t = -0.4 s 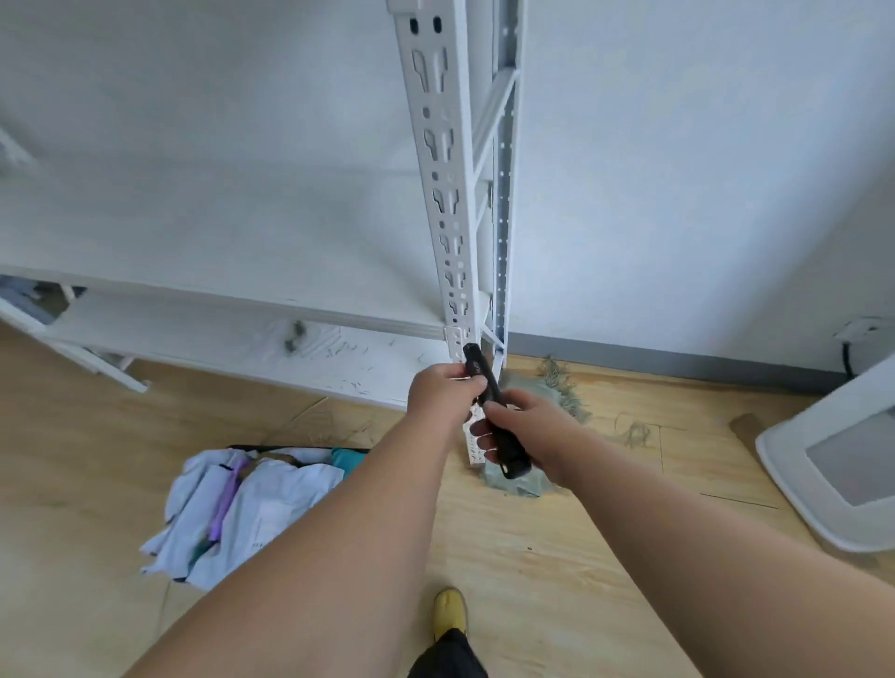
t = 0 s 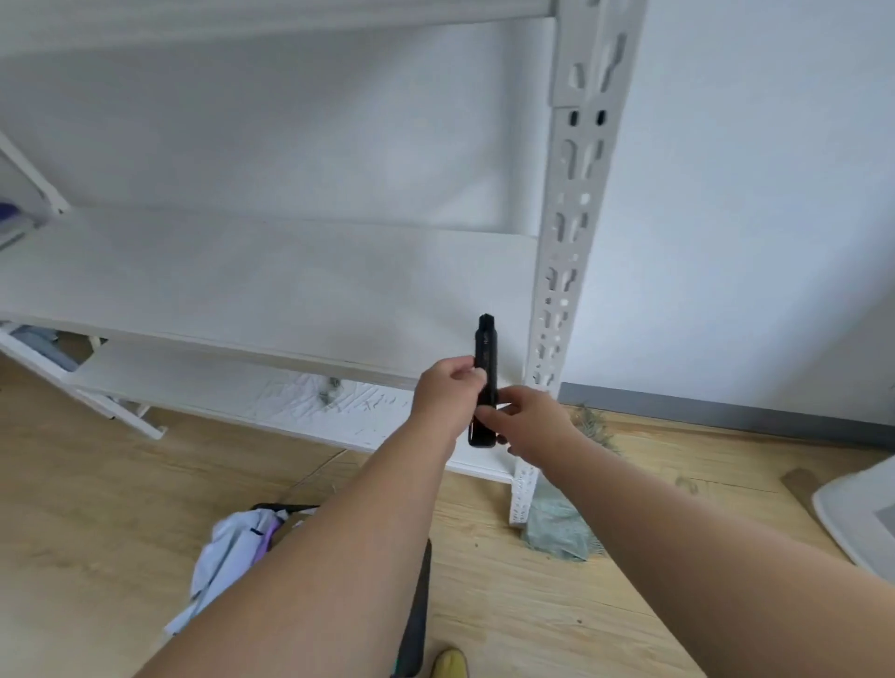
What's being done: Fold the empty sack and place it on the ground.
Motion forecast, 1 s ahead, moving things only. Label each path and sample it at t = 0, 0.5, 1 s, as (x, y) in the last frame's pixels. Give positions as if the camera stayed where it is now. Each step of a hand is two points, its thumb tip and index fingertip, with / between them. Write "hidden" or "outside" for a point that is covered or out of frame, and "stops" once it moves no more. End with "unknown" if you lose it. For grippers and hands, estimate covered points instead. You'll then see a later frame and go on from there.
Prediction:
black marker-like stick: (484, 382) (462, 334) (466, 327)
left hand: (479, 372)/(478, 359) (446, 375)/(463, 373) (451, 373)/(473, 354)
right hand: (481, 408)/(482, 403) (459, 366)/(468, 348) (466, 365)/(480, 341)

